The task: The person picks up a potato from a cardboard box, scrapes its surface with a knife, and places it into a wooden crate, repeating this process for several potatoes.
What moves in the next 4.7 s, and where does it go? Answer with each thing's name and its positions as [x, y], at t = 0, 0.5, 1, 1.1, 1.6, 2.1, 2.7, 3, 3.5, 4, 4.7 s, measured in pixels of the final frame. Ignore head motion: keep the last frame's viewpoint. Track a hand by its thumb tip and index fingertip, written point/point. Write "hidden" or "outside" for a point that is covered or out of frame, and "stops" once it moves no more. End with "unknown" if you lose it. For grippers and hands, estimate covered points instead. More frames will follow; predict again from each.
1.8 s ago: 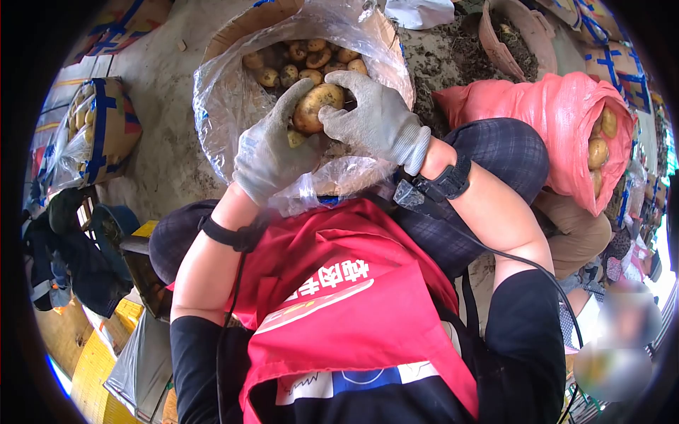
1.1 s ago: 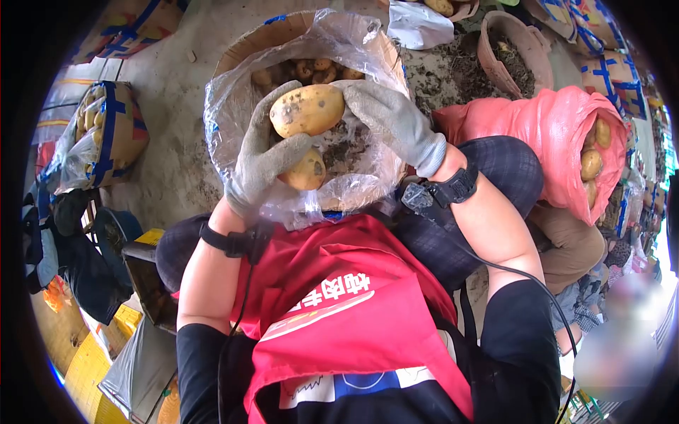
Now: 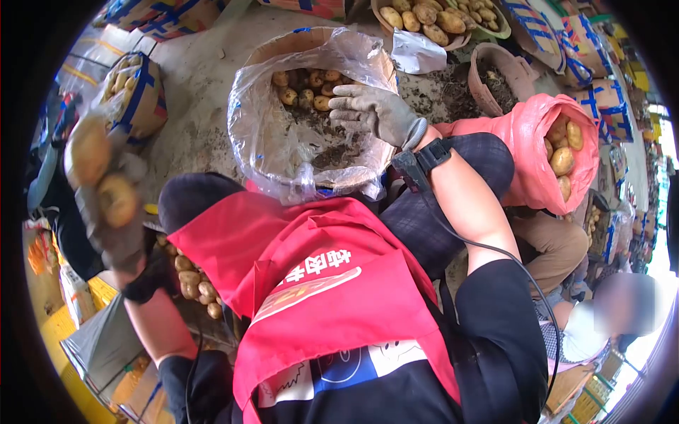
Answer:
yellow potato with dark spots: hidden hidden hidden hidden [316, 79] [312, 87] [315, 87] [194, 63] [192, 67] [245, 88] [305, 122]
left hand: [111, 182]/[112, 140] [165, 286]/[173, 273] [162, 65]/[179, 45] [185, 66]/[202, 52] [242, 56]/[253, 57] [309, 99]/[315, 74] [315, 94]/[320, 77] [210, 61]/[202, 52] [202, 70]/[191, 61] [232, 65]/[250, 63] [317, 95]/[322, 79]
right hand: [354, 99]/[335, 92] [349, 161]/[356, 155] [353, 101]/[355, 97] [356, 99]/[359, 97] [316, 94]/[315, 73] [337, 78]/[333, 76] [335, 86]/[334, 76] [346, 125]/[349, 120] [344, 98]/[346, 94] [325, 92]/[333, 80] [336, 88]/[332, 86]

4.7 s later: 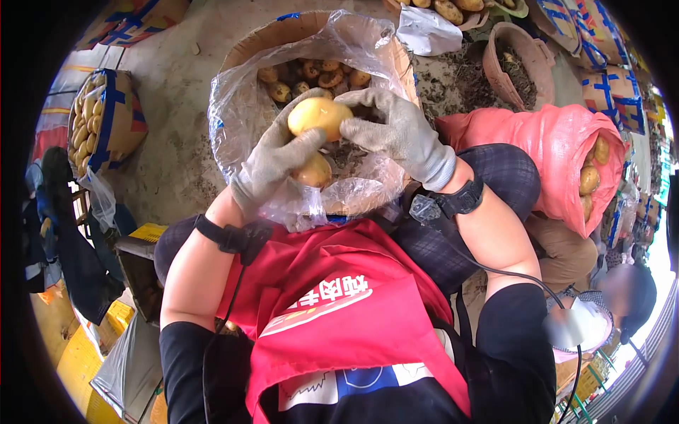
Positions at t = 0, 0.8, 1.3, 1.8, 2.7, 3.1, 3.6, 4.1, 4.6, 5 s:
yellow potato with dark spots: [311, 169] [143, 301] hidden hidden hidden hidden hidden hidden hidden hidden
smooth oblong yellow potato: [320, 119] [97, 261] hidden hidden hidden hidden hidden hidden hidden hidden
smooth oval yellow potato: hidden hidden hidden hidden [303, 89] [326, 122] [207, 78] [185, 93] [232, 134] [305, 173]
large tan potato: hidden hidden hidden hidden hidden hidden hidden hidden [303, 75] [336, 111]
left hand: [324, 133]/[324, 98] [106, 318]/[102, 233] [190, 324]/[193, 313] [93, 138]/[107, 98] [220, 95]/[235, 81] [312, 145]/[311, 103] [190, 90]/[225, 65] [208, 101]/[166, 82] [217, 94]/[231, 81] [316, 128]/[321, 97]
right hand: [349, 119]/[340, 110] [359, 119]/[362, 120] [362, 151]/[369, 142] [327, 109]/[333, 103] [304, 100]/[300, 72] [337, 152]/[329, 95] [341, 131]/[342, 119] [348, 82]/[350, 78] [294, 81]/[294, 79] [347, 145]/[339, 79]

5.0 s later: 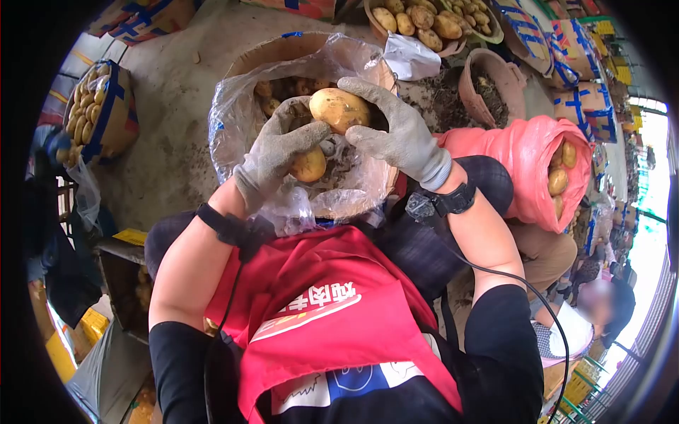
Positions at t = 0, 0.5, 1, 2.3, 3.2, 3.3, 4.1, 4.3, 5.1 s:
smooth oval yellow potato: [308, 163] [319, 151] [143, 273] hidden hidden hidden hidden hidden hidden
large tan potato: [339, 110] [339, 114] [94, 211] hidden hidden hidden hidden hidden hidden
muddy potato: hidden hidden hidden hidden hidden hidden [329, 113] [331, 133] [277, 140]
left hand: [323, 123]/[325, 100] [343, 135]/[339, 97] [94, 256]/[105, 172] [70, 318]/[66, 287] [175, 75]/[200, 61] [176, 77]/[200, 63] [331, 132]/[329, 96] [334, 153]/[338, 110] [270, 110]/[291, 117]
right hand: [349, 138]/[345, 85] [357, 102]/[351, 101] [346, 137]/[333, 133] [307, 200]/[292, 192] [312, 90]/[316, 88] [311, 87]/[312, 88] [358, 119]/[352, 94] [348, 129]/[341, 123] [303, 95]/[316, 89]

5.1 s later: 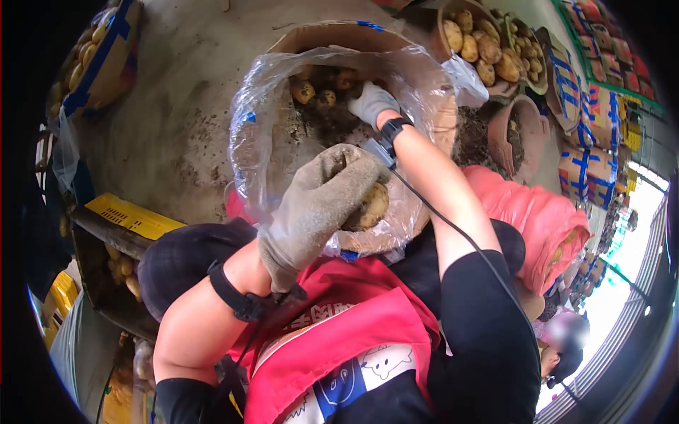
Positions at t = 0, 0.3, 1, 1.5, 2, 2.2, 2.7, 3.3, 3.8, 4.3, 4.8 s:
muddy potato: [364, 206] [345, 188] [395, 314] outside hidden hidden hidden hidden hidden hidden hidden
round scuffed yellow potato: hidden hidden [449, 279] outside hidden hidden hidden hidden hidden hidden hidden
yellow potato with dark crack: hidden hidden hidden hidden hidden hidden hidden hidden [364, 123] [419, 214] [398, 153]
left hand: [368, 165]/[383, 174] [345, 147]/[358, 140] [438, 311]/[462, 233] outside unknown
right hand: [349, 95]/[363, 90] [324, 82]/[333, 79] [518, 272]/[516, 220] [417, 271]/[396, 248] [382, 314]/[368, 286] [395, 301]/[382, 264] [370, 156]/[378, 129] [363, 102]/[365, 97] [356, 142]/[370, 120] [443, 202]/[425, 191] [417, 191]/[412, 156]

